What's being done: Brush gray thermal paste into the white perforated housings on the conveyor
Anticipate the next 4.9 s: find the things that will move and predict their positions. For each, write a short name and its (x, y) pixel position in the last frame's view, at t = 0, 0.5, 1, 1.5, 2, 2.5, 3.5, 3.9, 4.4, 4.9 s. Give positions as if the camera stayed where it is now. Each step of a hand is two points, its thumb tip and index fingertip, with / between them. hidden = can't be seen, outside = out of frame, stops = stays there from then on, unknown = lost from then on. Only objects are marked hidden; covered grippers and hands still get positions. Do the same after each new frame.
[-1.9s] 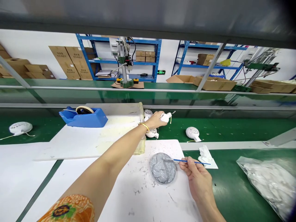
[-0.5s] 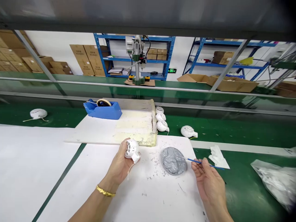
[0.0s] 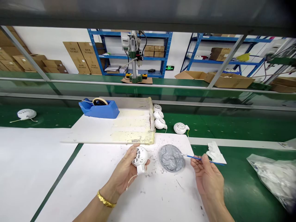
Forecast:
blue paintbrush: (203, 160) (203, 161) (205, 161) (189, 169) (193, 175) (195, 171) (210, 162) (206, 160) (198, 155) (196, 155)
white perforated housing: (140, 157) (142, 162) (145, 165) (149, 168) (149, 168) (146, 169) (68, 123) (45, 115) stops
white perforated housing: (180, 128) (180, 128) (180, 128) (180, 128) (180, 128) (180, 128) (180, 128) (180, 128) (174, 126) (158, 119)
left hand: (137, 149)/(139, 144) (141, 151)/(145, 149) (154, 167)/(152, 151) (164, 177)/(159, 156) (164, 179)/(160, 156) (162, 178)/(158, 156) (79, 120)/(74, 118) (144, 123)/(147, 117) (172, 130)/(179, 131) (155, 119)/(158, 115)
right hand: (202, 155)/(200, 157) (203, 155)/(201, 159) (203, 157)/(203, 160) (186, 166)/(186, 166) (184, 173)/(183, 173) (190, 168)/(190, 168) (207, 157)/(205, 159) (199, 156)/(197, 156) (193, 152)/(192, 153) (195, 150)/(195, 153)

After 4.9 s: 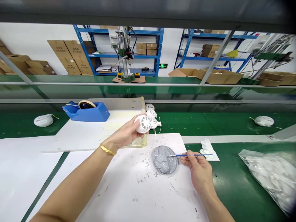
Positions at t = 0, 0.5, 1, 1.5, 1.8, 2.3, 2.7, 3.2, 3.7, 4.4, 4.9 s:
blue paintbrush: (190, 155) (194, 160) (197, 163) (200, 163) (198, 165) (183, 172) (185, 172) (199, 176) (175, 180) (172, 171) (170, 170)
white perforated housing: (143, 124) (127, 159) (135, 166) (136, 167) (140, 170) (140, 173) (138, 173) (136, 173) (143, 169) (143, 171) (148, 176)
left hand: (144, 122)/(148, 117) (126, 154)/(132, 147) (137, 159)/(140, 151) (141, 159)/(142, 153) (149, 175)/(146, 154) (153, 183)/(149, 158) (152, 184)/(148, 159) (151, 184)/(146, 155) (155, 175)/(148, 154) (160, 180)/(150, 149) (162, 190)/(156, 160)
right hand: (188, 151)/(188, 153) (191, 156)/(191, 158) (195, 158)/(195, 160) (198, 157)/(196, 160) (197, 159)/(193, 163) (179, 168)/(179, 170) (176, 169)/(178, 171) (198, 173)/(195, 174) (165, 176)/(167, 171) (164, 171)/(159, 168) (164, 171)/(157, 172)

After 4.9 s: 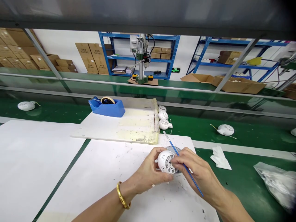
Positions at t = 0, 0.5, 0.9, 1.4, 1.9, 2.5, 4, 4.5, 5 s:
blue paintbrush: (183, 164) (185, 156) (176, 156) (213, 175) (211, 168) (205, 165) (203, 162) (205, 164) (209, 164)
white perforated housing: (167, 162) (166, 165) (161, 166) (112, 143) (53, 114) stops
white perforated housing: (164, 124) (164, 124) (164, 124) (164, 124) (165, 124) (164, 115) (145, 154) (150, 156) (155, 158)
left hand: (175, 180)/(169, 155) (172, 184)/(169, 158) (166, 184)/(164, 158) unknown
right hand: (177, 164)/(171, 163) (173, 166)/(177, 162) (169, 166)/(170, 158) (208, 173)/(200, 166) (208, 165)/(203, 165) (204, 161)/(199, 162) (202, 158)/(201, 160) (205, 159)/(203, 162) (210, 160)/(206, 162)

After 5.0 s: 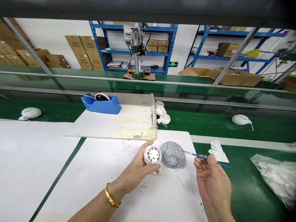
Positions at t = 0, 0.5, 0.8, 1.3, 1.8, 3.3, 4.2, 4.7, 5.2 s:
blue paintbrush: (207, 159) (195, 167) (196, 169) (202, 167) (194, 160) (189, 163) (178, 159) (202, 167) (205, 161)
white perforated housing: (152, 155) (157, 159) (156, 159) (155, 158) (157, 156) (168, 155) (155, 159) (69, 115) (27, 111)
left hand: (159, 166)/(153, 143) (166, 172)/(161, 147) (165, 172)/(161, 148) (164, 172)/(159, 147) (165, 169)/(157, 144) (179, 169)/(171, 144) (157, 168)/(155, 145) (75, 118)/(66, 110) (162, 125)/(166, 117)
right hand: (209, 155)/(204, 157) (194, 165)/(192, 163) (191, 167)/(190, 165) (198, 164)/(196, 162) (197, 155)/(193, 158) (182, 164)/(179, 160) (173, 162)/(171, 157) (199, 168)/(191, 159) (200, 157)/(196, 155)

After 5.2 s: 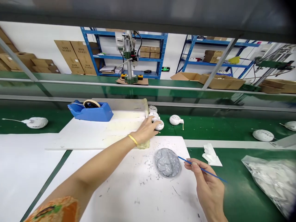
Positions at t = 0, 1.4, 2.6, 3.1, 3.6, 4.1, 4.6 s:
blue paintbrush: (200, 168) (198, 164) hidden hidden (197, 165) (185, 183) (183, 183)
white perforated housing: (159, 125) (143, 158) hidden hidden (136, 177) (139, 179) (139, 177)
left hand: (155, 131)/(159, 123) (141, 149)/(143, 147) unknown

